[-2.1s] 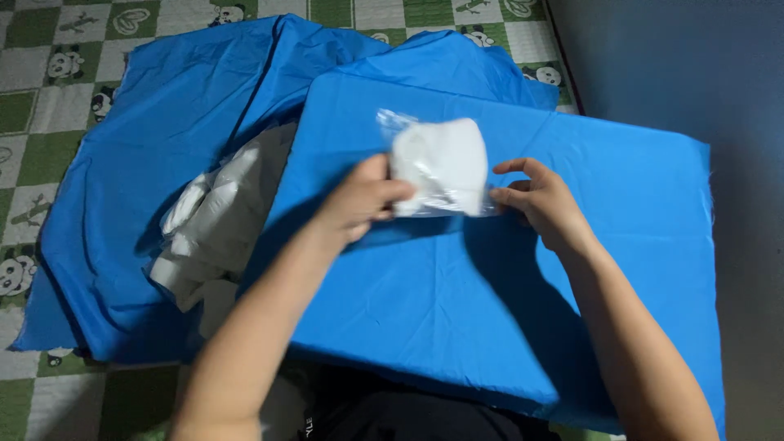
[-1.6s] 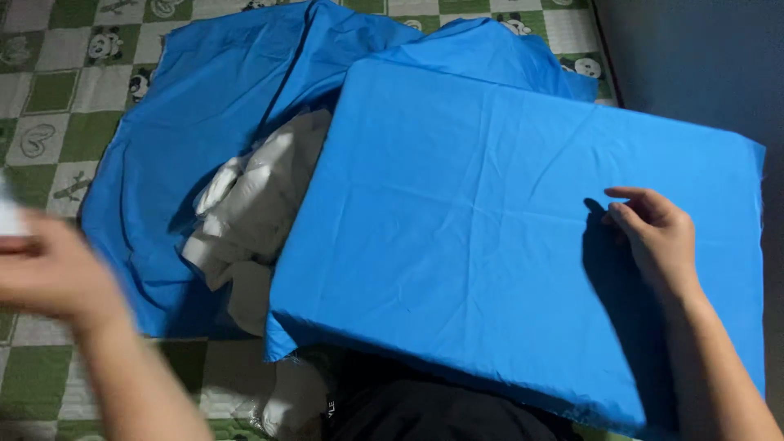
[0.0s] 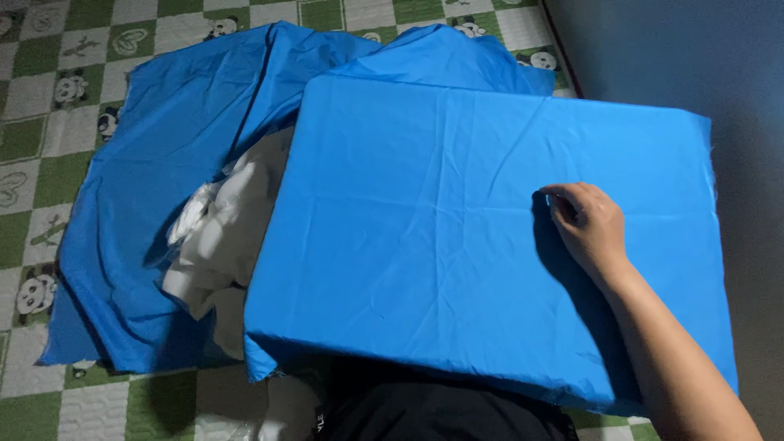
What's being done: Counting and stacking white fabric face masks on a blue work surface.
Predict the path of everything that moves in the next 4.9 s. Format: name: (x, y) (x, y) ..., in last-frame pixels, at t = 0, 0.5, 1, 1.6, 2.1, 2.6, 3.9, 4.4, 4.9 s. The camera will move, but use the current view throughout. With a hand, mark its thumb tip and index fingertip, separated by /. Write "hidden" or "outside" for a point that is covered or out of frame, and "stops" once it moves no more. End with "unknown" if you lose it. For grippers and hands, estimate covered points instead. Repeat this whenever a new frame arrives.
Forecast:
clear plastic bag: hidden hidden hidden (478, 200) (503, 184) (472, 76) (362, 147) stops
bundle of white face masks: hidden hidden hidden (487, 201) (514, 195) (517, 203) (624, 177) (631, 181) (631, 181)
right hand: (551, 202)/(544, 193) (552, 202)/(546, 193) (556, 205)/(545, 195) (550, 203)/(515, 174) (511, 207)/(520, 169) (523, 211)/(536, 170) (658, 168)/(669, 158) (639, 176)/(672, 156) (641, 177)/(680, 154)

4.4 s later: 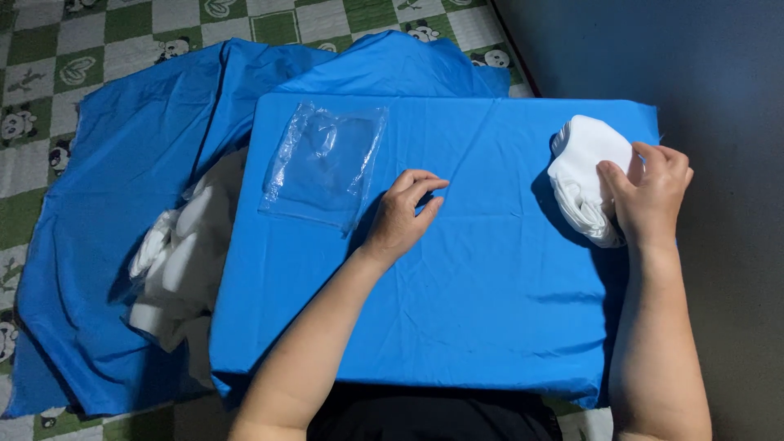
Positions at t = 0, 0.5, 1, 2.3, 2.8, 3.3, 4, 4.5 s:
left hand: (441, 197)/(446, 183) (439, 196)/(446, 182) (439, 196)/(446, 182) (440, 214)/(446, 194) unknown
right hand: (605, 167)/(635, 144) (608, 168)/(642, 143) (608, 167)/(631, 154) (502, 201)/(494, 185) (499, 199)/(491, 181) (501, 202)/(491, 185) (507, 204)/(495, 190) (539, 193)/(533, 179)

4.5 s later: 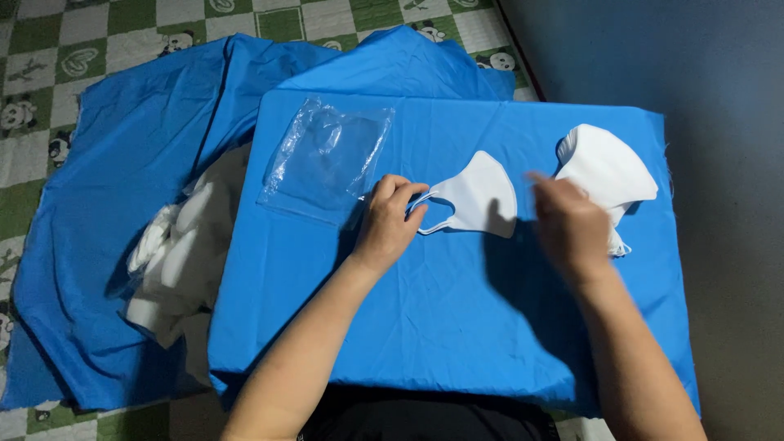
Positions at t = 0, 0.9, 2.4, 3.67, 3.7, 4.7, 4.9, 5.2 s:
white fabric face mask: hidden hidden hidden (543, 183) (527, 189) (477, 195) stops
left hand: (425, 205)/(425, 188) (421, 198)/(425, 185) (423, 200)/(426, 184) (456, 214)/(445, 168) (460, 218)/(445, 165) (418, 202)/(425, 188) (424, 206)/(427, 188) (433, 201)/(428, 180)
right hand: (542, 198)/(536, 184) (617, 188)/(631, 165) (631, 176)/(634, 152) (566, 200)/(582, 156) (555, 206)/(566, 163) (512, 212)/(499, 192) (514, 214)/(502, 194) (591, 186)/(594, 162)

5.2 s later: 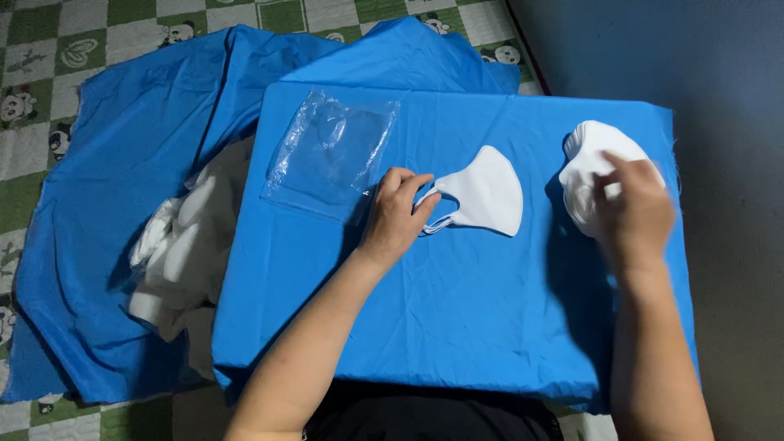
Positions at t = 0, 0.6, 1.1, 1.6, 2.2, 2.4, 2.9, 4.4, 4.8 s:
white fabric face mask: hidden hidden (612, 162) (516, 181) (490, 190) stops
white fabric face mask: hidden hidden hidden hidden hidden hidden hidden (611, 164) (576, 175)
left hand: (436, 196)/(431, 174) (435, 191)/(428, 168) (433, 193)/(427, 169) (480, 227)/(464, 168) (432, 204)/(436, 180) (424, 207)/(433, 185) (437, 205)/(433, 179) (437, 200)/(435, 175) (464, 210)/(448, 159)
right hand: (596, 180)/(600, 156) (631, 176)/(649, 161) (632, 176)/(640, 172) (541, 202)/(565, 153) (519, 203)/(514, 177) (523, 207)/(511, 183) (572, 189)/(571, 162) (616, 180)/(634, 177) (605, 189)/(620, 184)

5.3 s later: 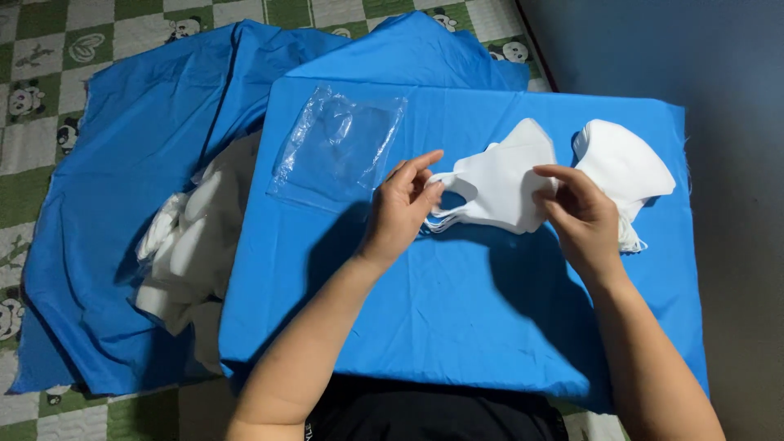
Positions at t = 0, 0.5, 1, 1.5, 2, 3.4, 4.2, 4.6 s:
white fabric face mask: (510, 179) (492, 188) (493, 191) (493, 191) (493, 191) hidden hidden hidden
white fabric face mask: hidden hidden hidden hidden (620, 155) (492, 191) stops
left hand: (438, 184)/(438, 152) (432, 203)/(439, 180) (447, 190)/(438, 163) (446, 186)/(437, 163) (449, 184)/(440, 158) (425, 200)/(439, 181) (437, 196)/(437, 171) (436, 196)/(437, 170)
right hand: (536, 195)/(541, 170) (522, 204)/(518, 181) (613, 173)/(634, 141) (626, 184)/(660, 159) (667, 166)/(673, 163) (526, 207)/(512, 187) (628, 179)/(657, 157) (626, 180)/(650, 165)

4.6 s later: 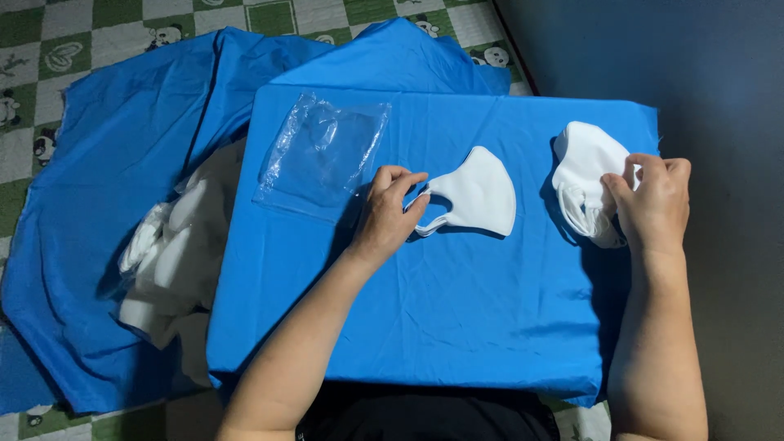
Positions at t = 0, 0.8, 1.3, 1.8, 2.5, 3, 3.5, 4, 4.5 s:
white fabric face mask: hidden hidden (598, 160) (552, 165) (484, 182) (477, 190) stops
left hand: (426, 197)/(426, 172) (424, 196)/(425, 173) (424, 198)/(427, 173) (452, 209)/(436, 159) (422, 193)/(425, 165) (414, 205)/(424, 184) (425, 195)/(422, 172) stops
right hand: (608, 178)/(631, 163) (605, 173)/(624, 176) (609, 177)/(637, 153) (592, 202)/(601, 152) (517, 203)/(511, 182) (510, 211)/(499, 187) (612, 170)/(620, 148) (609, 178)/(627, 167) (611, 176)/(621, 168)

